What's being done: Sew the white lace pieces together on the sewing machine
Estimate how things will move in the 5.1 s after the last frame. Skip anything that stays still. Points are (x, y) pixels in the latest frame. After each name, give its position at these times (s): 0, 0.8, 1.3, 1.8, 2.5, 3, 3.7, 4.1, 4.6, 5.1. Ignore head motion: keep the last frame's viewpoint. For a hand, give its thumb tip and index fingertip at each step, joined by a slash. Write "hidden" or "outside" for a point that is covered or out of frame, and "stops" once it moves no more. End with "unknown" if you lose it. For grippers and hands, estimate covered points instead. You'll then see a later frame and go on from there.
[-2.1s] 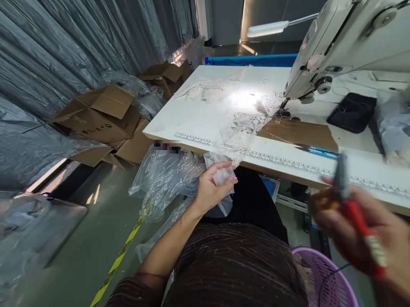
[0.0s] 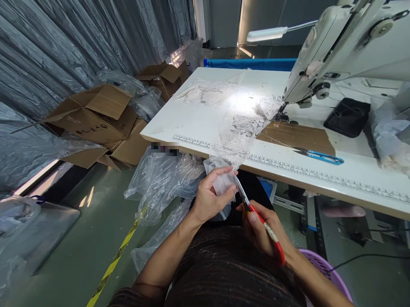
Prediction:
red and yellow handled scissors: (254, 210) (275, 209) (288, 198) (253, 200) (260, 202) (255, 198) (257, 212) (250, 220) stops
sheer white mesh cup piece: (221, 181) (228, 183) (229, 193) (224, 199) (228, 197) (224, 185) (223, 188) (219, 187) stops
left hand: (238, 189)/(233, 169) (239, 186)/(238, 173) (228, 181)/(221, 163) (231, 185)/(223, 194) (212, 203)/(231, 201) (234, 185)/(228, 172) (238, 188)/(236, 180) (234, 186)/(231, 176) stops
right hand: (245, 214)/(237, 216) (249, 211)/(253, 191) (259, 195)/(268, 180) (232, 202)/(242, 186) (237, 202)/(247, 187) (234, 198)/(244, 184) (241, 215)/(239, 201) (239, 222)/(231, 214) (238, 220)/(236, 227) (237, 222)/(235, 225)

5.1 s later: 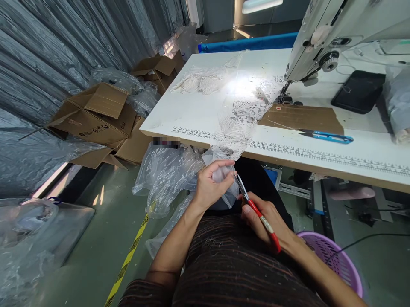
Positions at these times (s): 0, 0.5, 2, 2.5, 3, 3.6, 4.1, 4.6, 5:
red and yellow handled scissors: (252, 206) (253, 206) (255, 205) (255, 205) (255, 203) (255, 203) (266, 211) (300, 178) (334, 146)
sheer white mesh cup piece: (221, 177) (221, 178) (221, 177) (222, 177) (223, 178) (225, 180) (223, 180) (214, 187) (217, 188)
left hand: (235, 174)/(234, 164) (235, 174)/(235, 164) (236, 174)/(235, 163) (236, 175)/(235, 163) (238, 181)/(236, 163) (239, 184)/(235, 164) (236, 181)/(231, 161) (216, 176)/(200, 160) (215, 175)/(217, 174)
right hand: (242, 208)/(240, 211) (243, 207)/(242, 212) (245, 205)/(241, 212) (245, 204)/(241, 213) (243, 204)/(245, 217) (243, 205)/(245, 215) (252, 210)/(252, 204) unknown

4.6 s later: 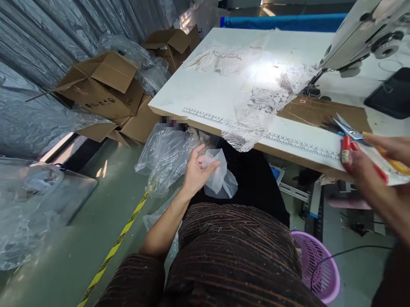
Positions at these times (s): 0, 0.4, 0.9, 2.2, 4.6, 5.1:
red and yellow handled scissors: (312, 178) (363, 149) stops
sheer white mesh cup piece: (218, 174) (220, 174) (219, 171) (219, 177) (359, 104) (273, 156)
left hand: (222, 164)/(207, 146) (221, 162)/(222, 162) (221, 163)/(219, 162) (203, 173)/(198, 175) unknown

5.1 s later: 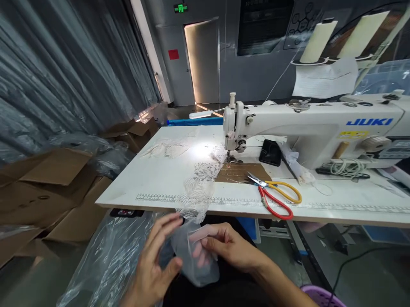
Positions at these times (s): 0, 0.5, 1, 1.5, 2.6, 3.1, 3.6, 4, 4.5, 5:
red and yellow handled scissors: (274, 194) (274, 194) (274, 194) (274, 194) (274, 194) (274, 194) (270, 191) (273, 190) (258, 172) (253, 166)
sheer white mesh cup piece: hidden hidden hidden hidden (274, 148) (252, 165) (238, 173) (220, 177) stops
left hand: (181, 263)/(183, 225) (188, 256)/(187, 254) (193, 244)/(186, 236) (189, 240)/(188, 232) unknown
right hand: (201, 242)/(186, 244) (205, 255)/(196, 249) (207, 247)/(201, 241) (222, 243)/(218, 235) (251, 137)/(253, 143) (251, 169)/(255, 172) (271, 187)/(271, 190) (275, 192)/(282, 199) (243, 177)/(250, 177) (232, 165)/(250, 174)

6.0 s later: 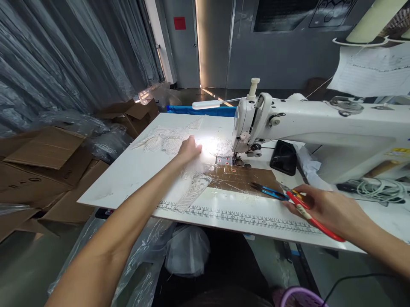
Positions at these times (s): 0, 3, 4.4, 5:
red and yellow handled scissors: (304, 209) (314, 202) stops
sheer white mesh cup piece: (188, 251) (251, 190) (237, 187) (228, 187)
sheer white mesh cup piece: (192, 166) (155, 176) (152, 157) (152, 157)
left hand: (203, 149)/(199, 140) (147, 168)/(142, 166) (170, 177)/(172, 164) (213, 179)/(216, 180)
right hand: (286, 204)/(294, 201) (244, 187)/(244, 186) (246, 167)/(242, 173) (231, 188)/(225, 188)

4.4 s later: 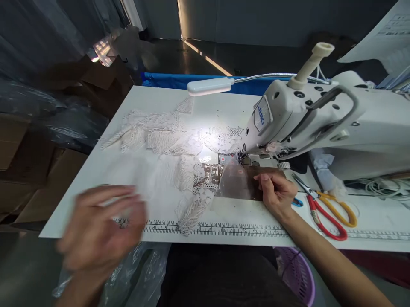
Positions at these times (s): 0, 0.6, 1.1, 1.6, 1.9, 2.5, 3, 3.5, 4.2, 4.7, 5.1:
white lace piece: (200, 182) (200, 182) (198, 184) (197, 186) (198, 186) (200, 185) (199, 184) (194, 172) (191, 171) (188, 168) (189, 167)
left hand: (168, 209)/(169, 198) (223, 197)/(226, 197) (225, 168)/(221, 164) (240, 162)/(238, 161) (235, 150)/(236, 152) (228, 144)/(231, 149) (225, 137)/(224, 139) (243, 200)/(242, 174) (243, 183)/(248, 173) (237, 179)/(236, 180) (240, 182)/(239, 182)
right hand: (262, 177)/(255, 183) (244, 204)/(236, 203) (243, 187)/(242, 194) (249, 179)/(245, 178) (252, 175)/(246, 177) (253, 176)/(248, 177) (246, 184)/(246, 179) (250, 177)/(249, 176) (247, 186)/(242, 184) (251, 177)/(240, 169) (248, 179)/(237, 170)

